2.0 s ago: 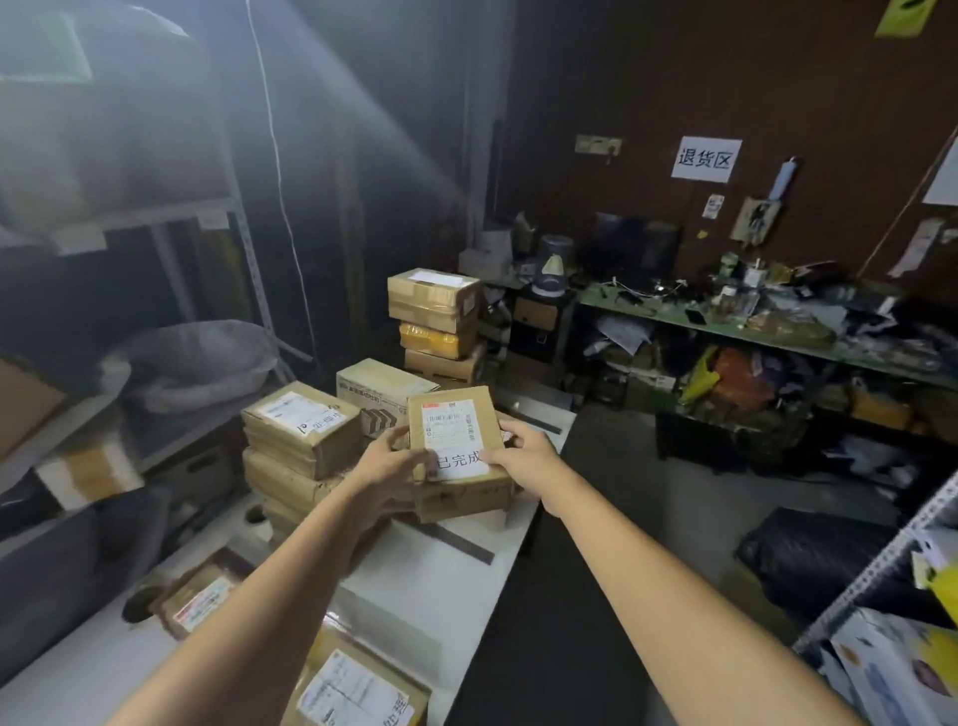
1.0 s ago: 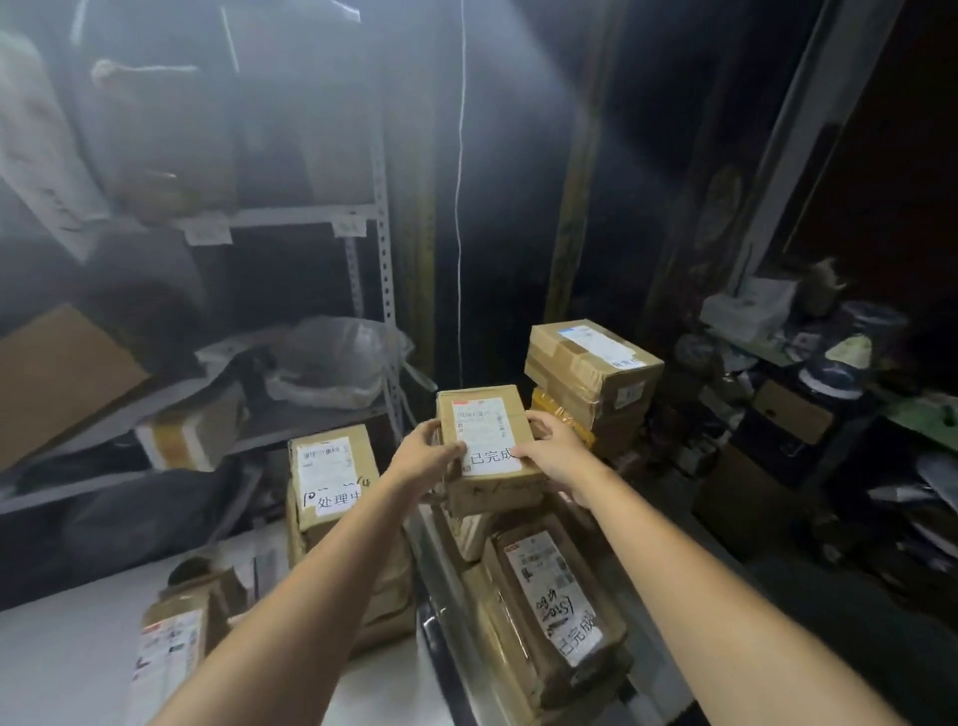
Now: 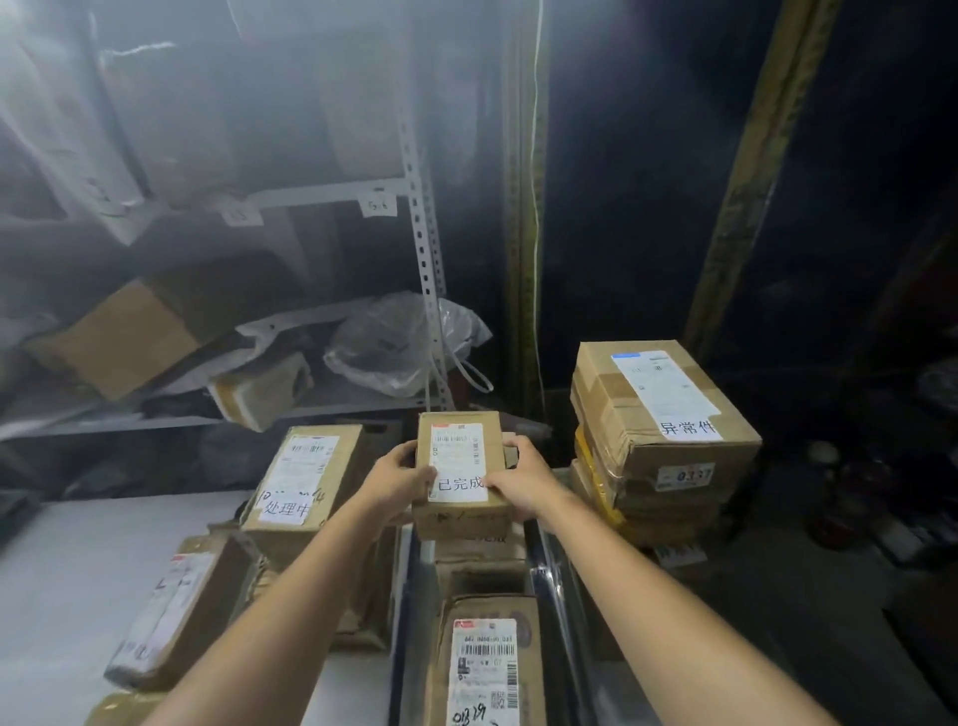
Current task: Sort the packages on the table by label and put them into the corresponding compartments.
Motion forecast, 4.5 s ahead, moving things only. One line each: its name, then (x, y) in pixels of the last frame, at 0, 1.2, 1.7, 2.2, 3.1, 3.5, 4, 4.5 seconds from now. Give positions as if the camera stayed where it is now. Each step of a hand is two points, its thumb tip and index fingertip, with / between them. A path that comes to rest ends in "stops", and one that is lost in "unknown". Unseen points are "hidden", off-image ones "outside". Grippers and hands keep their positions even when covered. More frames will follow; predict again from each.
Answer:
small brown cardboard box labeled 已完成: (461, 473) (466, 470) (439, 474) stops
left hand: (435, 472)/(421, 443) (436, 455)/(419, 435) (366, 491)/(358, 471) (307, 500)/(294, 470) outside outside outside outside
right hand: (486, 480)/(501, 438) (496, 467)/(502, 447) (459, 470)/(462, 447) (405, 475)/(412, 457) outside outside outside outside

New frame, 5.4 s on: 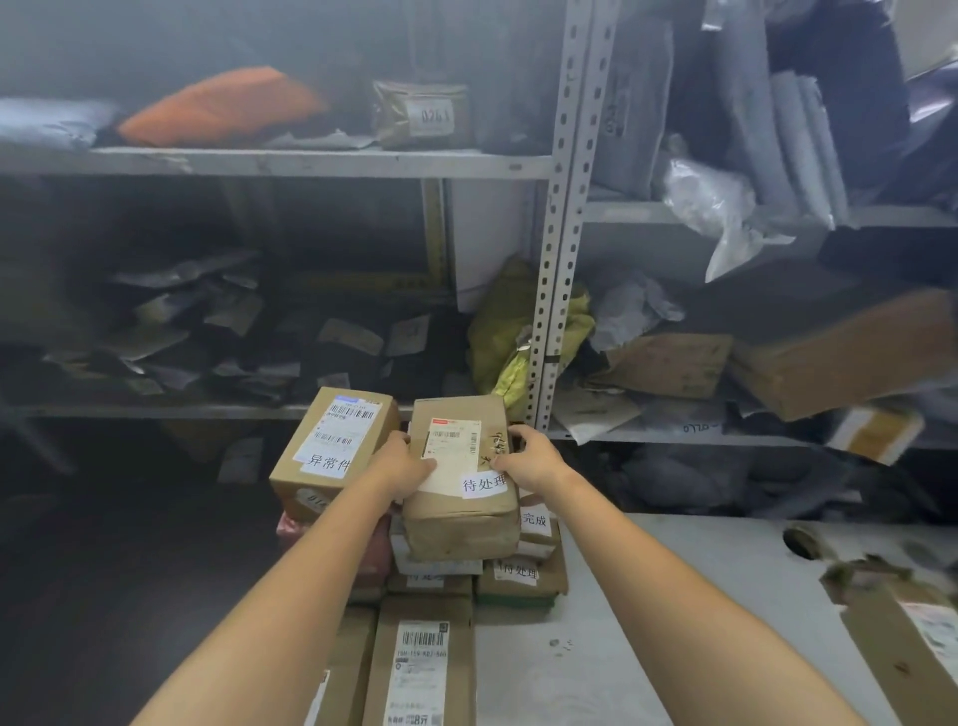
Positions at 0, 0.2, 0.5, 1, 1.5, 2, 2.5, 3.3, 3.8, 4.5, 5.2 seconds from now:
brown cardboard box with cream label and 待处理 tag: (461, 476) (488, 475) (612, 481) outside outside (871, 653) (814, 645) stops
left hand: (431, 460)/(406, 439) (458, 459)/(437, 434) (587, 468)/(579, 442) outside outside (902, 657)/(848, 608) (836, 649)/(785, 609) (820, 644)/(774, 610) (784, 641)/(737, 605) (463, 680)/(419, 655) (297, 440)/(273, 428)
right hand: (498, 465)/(502, 431) (522, 467)/(531, 432) (662, 489)/(673, 451) outside outside outside (910, 659)/(892, 611) (870, 645)/(869, 625) (920, 649)/(888, 617) (667, 561)/(647, 519) (361, 441)/(374, 428)

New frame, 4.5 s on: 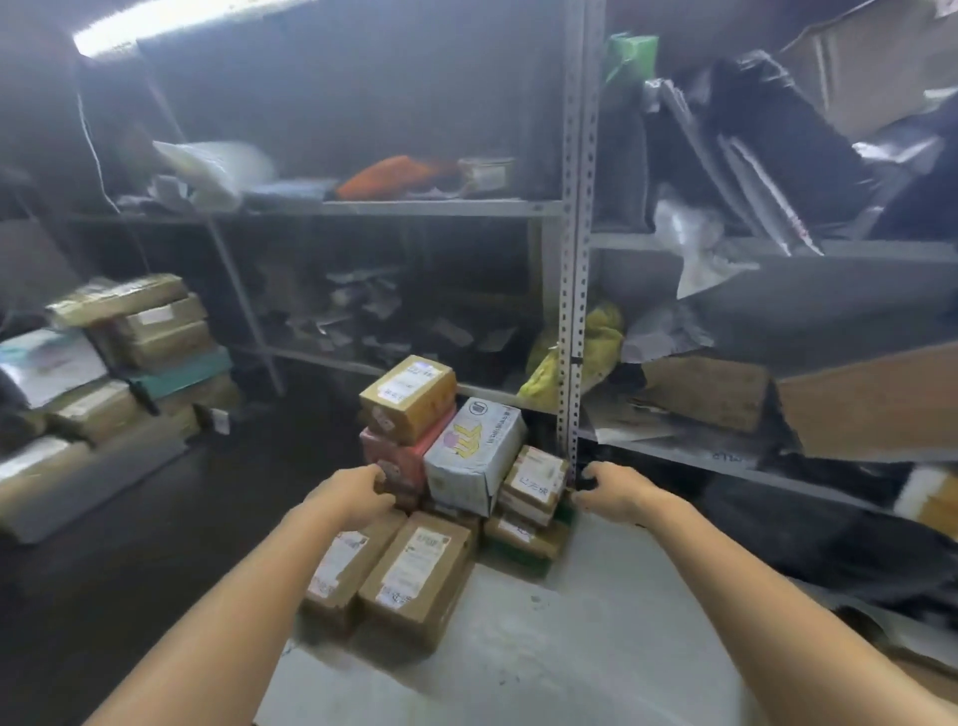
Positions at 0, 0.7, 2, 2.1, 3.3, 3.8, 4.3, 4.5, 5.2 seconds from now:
small brown cardboard box labeled 异常件: (407, 397) (405, 395) (778, 531) outside hidden hidden hidden hidden hidden
left hand: (397, 498)/(386, 488) (379, 375)/(372, 369) (737, 487)/(735, 474) (910, 583)/(900, 566) unknown
right hand: (571, 495)/(583, 474) (411, 381)/(424, 378) (801, 541)/(875, 536) outside unknown

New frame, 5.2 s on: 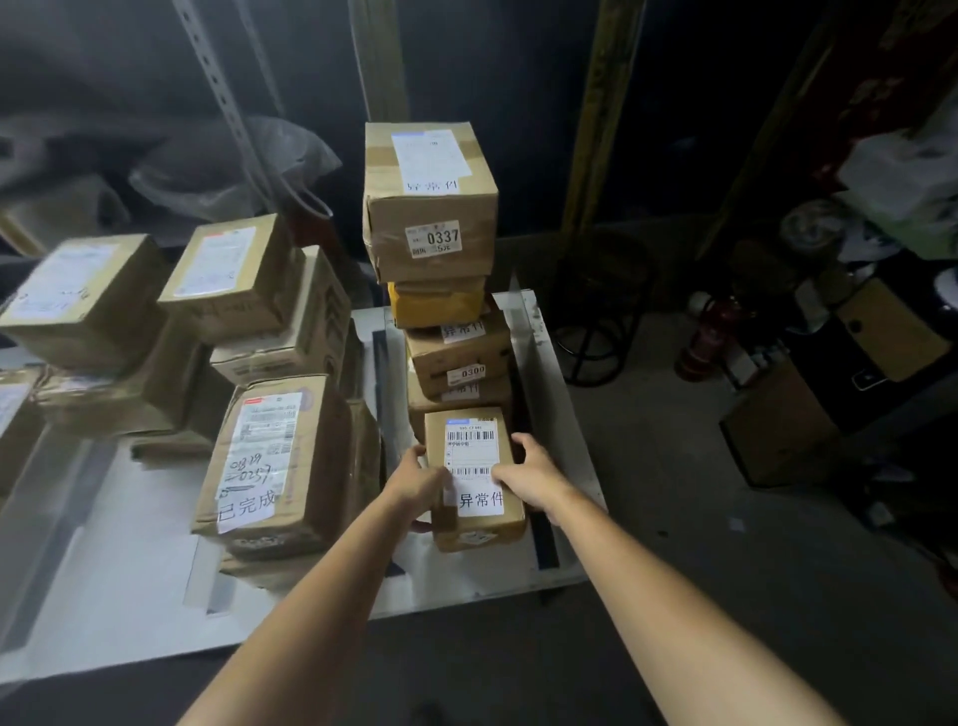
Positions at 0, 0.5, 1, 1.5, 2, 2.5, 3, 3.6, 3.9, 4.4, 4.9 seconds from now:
left hand: (448, 482)/(431, 452) (452, 478)/(431, 458) (353, 432)/(344, 421) outside outside outside outside outside outside outside outside
right hand: (500, 475)/(513, 433) (496, 480)/(509, 441) (461, 437)/(462, 415) outside outside outside outside outside outside outside outside

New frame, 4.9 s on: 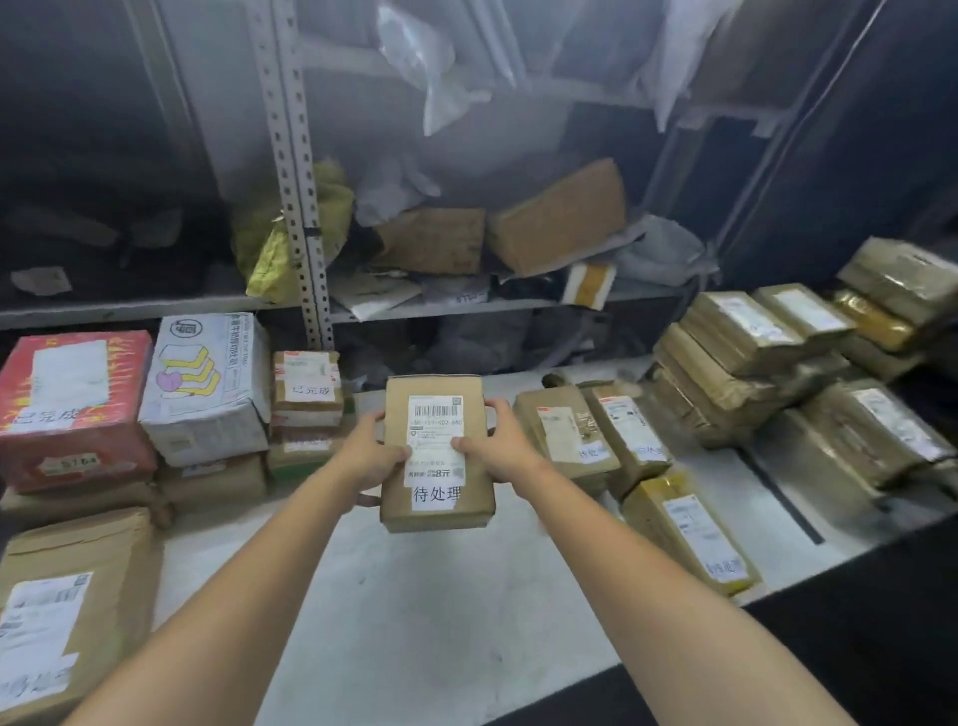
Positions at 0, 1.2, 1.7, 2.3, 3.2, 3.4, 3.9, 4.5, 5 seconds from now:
flat brown cardboard box with white 待处理 label: (437, 452) (576, 415) (566, 403) stops
red printed box labeled 已完成: (72, 407) (72, 407) (72, 407) (72, 407) (79, 411) (88, 413) (119, 418) (114, 417) (101, 419)
left hand: (407, 449)/(386, 412) (572, 397)/(548, 382) (552, 414)/(528, 403) (255, 508)/(230, 502) outside outside (14, 386)/(14, 390) (4, 388)/(3, 382) outside
right hand: (451, 442)/(476, 404) (604, 394)/(602, 362) (601, 374)/(594, 367) (423, 397)/(415, 375) (71, 380)/(102, 360) (85, 370)/(101, 362) (80, 373)/(101, 383) (77, 378)/(91, 375) (65, 397)/(62, 381)

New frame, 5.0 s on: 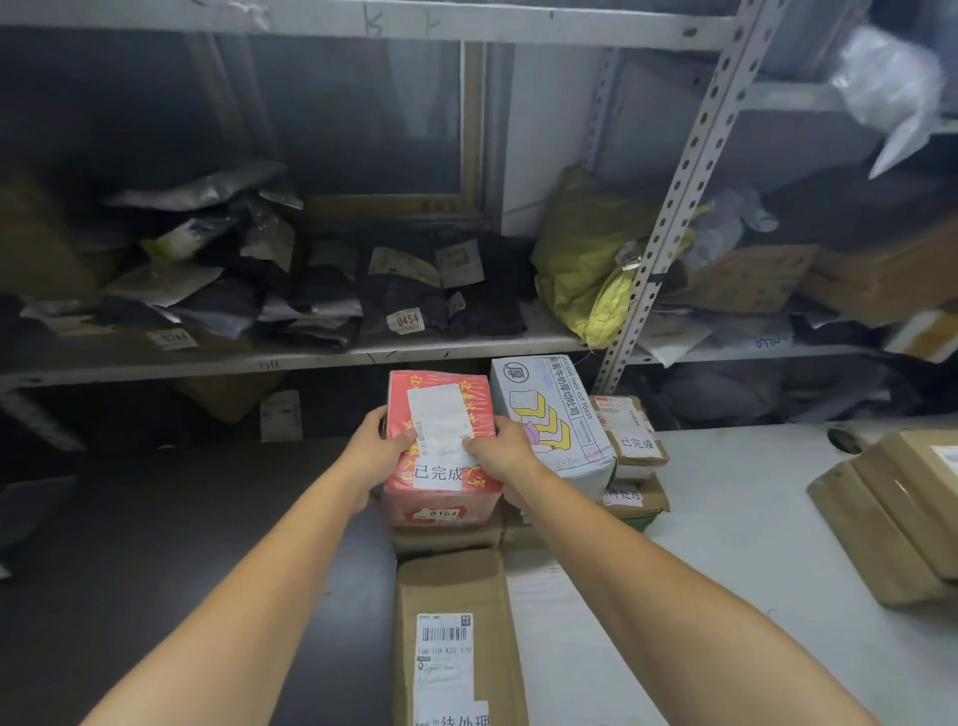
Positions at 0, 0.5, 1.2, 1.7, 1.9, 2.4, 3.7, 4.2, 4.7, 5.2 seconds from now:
red printed box labeled 已完成: (442, 448) (542, 370) outside outside outside outside outside outside outside outside
left hand: (414, 432)/(393, 410) (521, 349)/(492, 321) outside outside outside outside outside outside outside outside
right hand: (466, 441)/(470, 427) (595, 364)/(603, 340) outside outside outside outside outside outside outside outside

